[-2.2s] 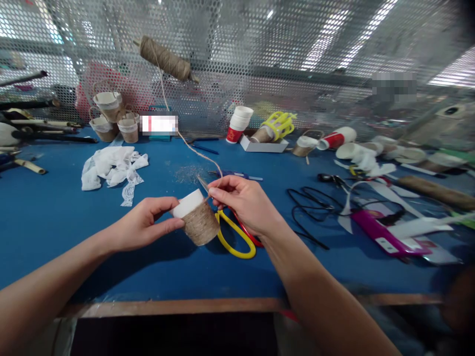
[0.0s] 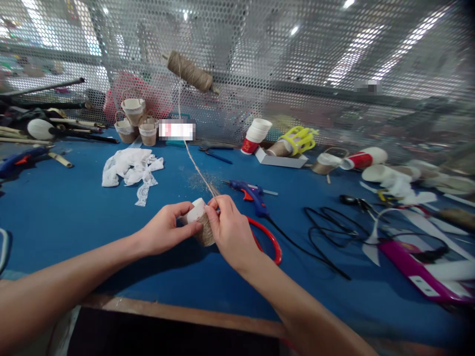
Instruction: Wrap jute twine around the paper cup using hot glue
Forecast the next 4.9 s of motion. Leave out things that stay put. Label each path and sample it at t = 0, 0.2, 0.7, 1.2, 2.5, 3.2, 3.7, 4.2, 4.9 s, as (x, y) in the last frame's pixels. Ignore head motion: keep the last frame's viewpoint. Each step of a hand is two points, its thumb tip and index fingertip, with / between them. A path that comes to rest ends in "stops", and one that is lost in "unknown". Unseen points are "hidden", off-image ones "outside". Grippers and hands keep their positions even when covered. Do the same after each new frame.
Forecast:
twine-wrapped paper cup: (201, 222) (202, 222) (199, 222) (198, 222) (202, 206) (199, 211) stops
blue hot glue gun: (251, 194) (251, 194) (251, 194) (251, 194) (249, 188) (241, 206) (243, 209) stops
left hand: (202, 224)/(196, 227) (202, 224)/(195, 227) (207, 229)/(199, 225) (200, 224)/(196, 225) (194, 209)/(191, 213) stops
right hand: (208, 206)/(210, 211) (208, 207)/(209, 212) (207, 207)/(208, 212) (204, 211)/(205, 214) (237, 200)/(236, 207) (233, 221)/(249, 245) (234, 224)/(246, 244) (236, 225)/(252, 246) (237, 225)/(257, 250)

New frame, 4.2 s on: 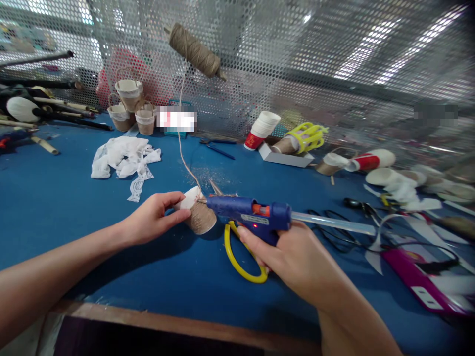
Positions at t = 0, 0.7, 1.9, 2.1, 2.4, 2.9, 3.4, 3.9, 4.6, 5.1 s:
right hand: (239, 229)/(255, 255) (240, 230)/(261, 260) (242, 223)/(263, 251) (242, 224)/(264, 251) (242, 225)/(264, 252) (242, 225)/(265, 253) (240, 228)/(264, 255) (236, 233)/(252, 260) (241, 224)/(264, 254) (235, 234)/(246, 256)

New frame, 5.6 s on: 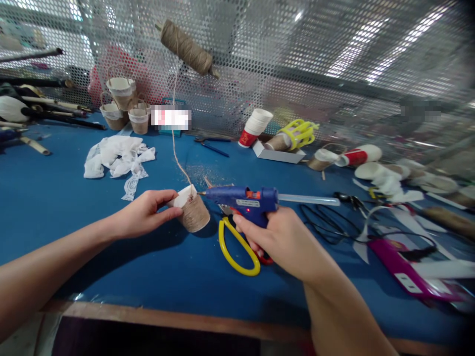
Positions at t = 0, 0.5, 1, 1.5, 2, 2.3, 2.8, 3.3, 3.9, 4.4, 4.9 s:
twine-wrapped paper cup: (192, 210) (192, 209) (194, 211) (195, 212) (200, 217) (202, 221) (202, 222) (203, 223) (200, 222) (191, 220) (189, 221)
blue hot glue gun: (246, 201) (250, 183) (255, 180) (255, 190) stops
jute twine strand: (175, 154) (175, 154) (175, 154) (180, 147) (215, 113) (219, 125) (219, 132) (214, 138) (209, 138) (195, 142) (192, 149)
left hand: (182, 209)/(181, 214) (182, 210)/(178, 216) (183, 213)/(174, 219) (184, 217)/(178, 221) (189, 217)/(181, 222) (191, 221)/(183, 225) (191, 224)/(184, 226) (190, 225)/(184, 229) (193, 231)/(188, 229) (198, 228)/(193, 227) (193, 220)/(190, 228)
right hand: (233, 216)/(251, 239) (237, 196)/(240, 202) (247, 183)/(249, 195) (201, 175)/(197, 187) (216, 183)/(220, 191) (218, 185)/(222, 196) (216, 189)/(220, 201) (213, 191)/(217, 205) (212, 194)/(215, 205) (196, 203)/(200, 209) (190, 209)/(196, 213)

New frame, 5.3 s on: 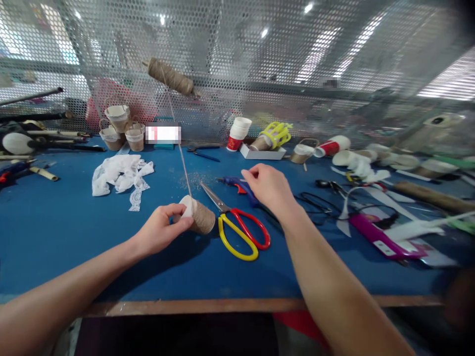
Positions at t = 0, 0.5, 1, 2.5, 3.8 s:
blue hot glue gun: (243, 187) (242, 181) (240, 193) (235, 210) (235, 210)
left hand: (192, 218)/(193, 224) (190, 215)/(189, 223) (187, 212)/(187, 219) stops
right hand: (243, 174)/(246, 180) (242, 189)/(244, 189) (228, 206)/(234, 212) (228, 216)/(227, 221) (227, 216)/(226, 222)

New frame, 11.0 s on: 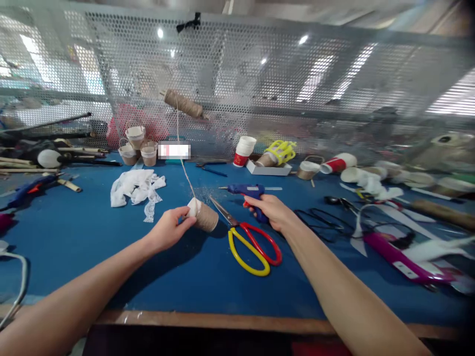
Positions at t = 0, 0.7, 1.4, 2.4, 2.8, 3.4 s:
twine-wrapped paper cup: (203, 216) (215, 233) (219, 239) (223, 240) (221, 238) (217, 239)
jute twine strand: (183, 168) (194, 170) (215, 166) (211, 170) stops
left hand: (195, 217)/(191, 226) (205, 234)/(205, 238) (210, 240)/(210, 244) (211, 246)/(214, 252) (213, 252)/(213, 248) (216, 245)/(213, 248)
right hand: (244, 198)/(245, 205) (207, 196)/(201, 204) (225, 211)/(227, 215) (223, 214)/(226, 221) (224, 215)/(226, 222) (222, 218)/(224, 226)

